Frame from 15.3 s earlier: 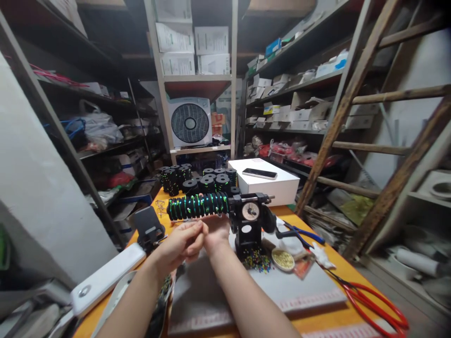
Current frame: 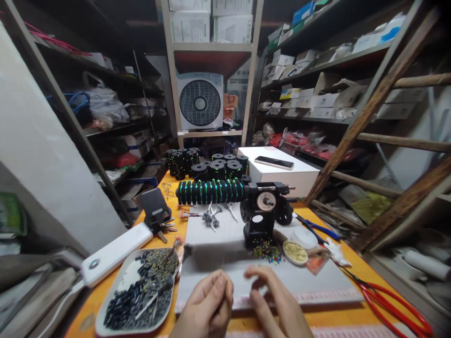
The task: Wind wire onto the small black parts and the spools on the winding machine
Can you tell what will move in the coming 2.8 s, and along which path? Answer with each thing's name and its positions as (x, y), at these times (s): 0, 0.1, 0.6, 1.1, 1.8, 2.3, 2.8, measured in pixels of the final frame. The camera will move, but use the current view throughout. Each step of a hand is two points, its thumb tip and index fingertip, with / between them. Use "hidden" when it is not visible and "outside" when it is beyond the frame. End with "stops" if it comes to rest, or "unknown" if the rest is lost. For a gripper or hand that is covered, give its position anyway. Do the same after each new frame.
bunch of thin clear wire strands: (224, 274) (224, 277) (217, 311) (219, 290) (228, 270) (227, 291) (225, 294)
left hand: (227, 275)/(228, 300) (226, 279)/(227, 304) (219, 336)/outside (224, 231)/(239, 230) (231, 273)/(233, 294) (230, 284)/(234, 314) (229, 296)/(233, 323)
right hand: (252, 279)/(244, 262) (247, 260)/(238, 240) (214, 244)/(214, 260) (221, 292)/(225, 322) (211, 181)/(217, 190) (209, 171)/(229, 188) (214, 176)/(224, 191)

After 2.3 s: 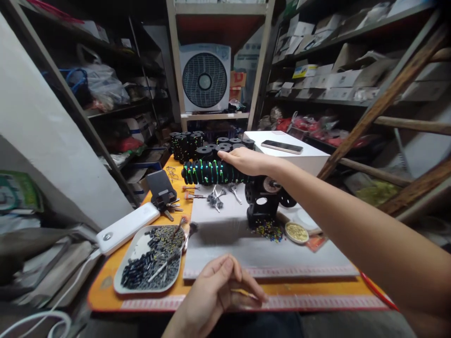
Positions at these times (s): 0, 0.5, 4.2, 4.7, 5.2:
left hand: (233, 255)/(237, 279) (232, 264)/(235, 287) unknown
right hand: (215, 150)/(235, 168) (220, 155)/(230, 171) (208, 159)/(218, 170) (179, 162)/(188, 170) (180, 177)/(184, 176)

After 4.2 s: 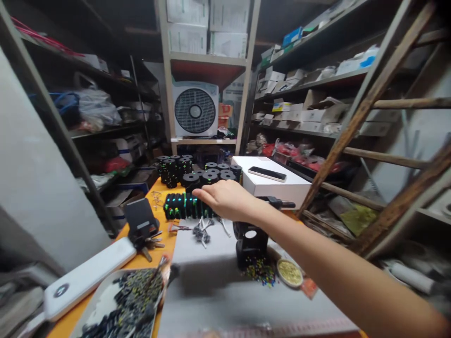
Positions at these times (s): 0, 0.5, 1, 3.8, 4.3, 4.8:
orange-tipped bundle of small parts: (161, 264) (161, 264) (161, 264) (156, 237) (154, 264) outside
right hand: (192, 194)/(204, 203) (161, 197)/(171, 203) (161, 213)/(166, 210) unknown

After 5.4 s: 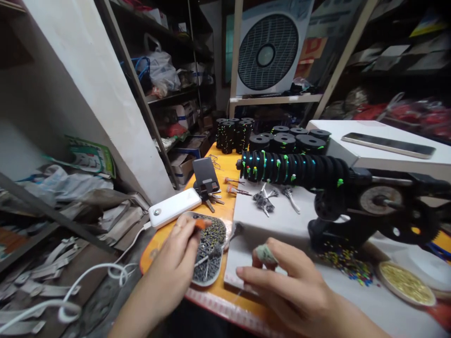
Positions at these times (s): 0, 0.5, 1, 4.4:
orange-tipped bundle of small parts: (202, 224) (216, 200) hidden (228, 270)
left hand: (200, 234)/(207, 223) (214, 206)/(220, 204) (212, 216)/(218, 217) unknown

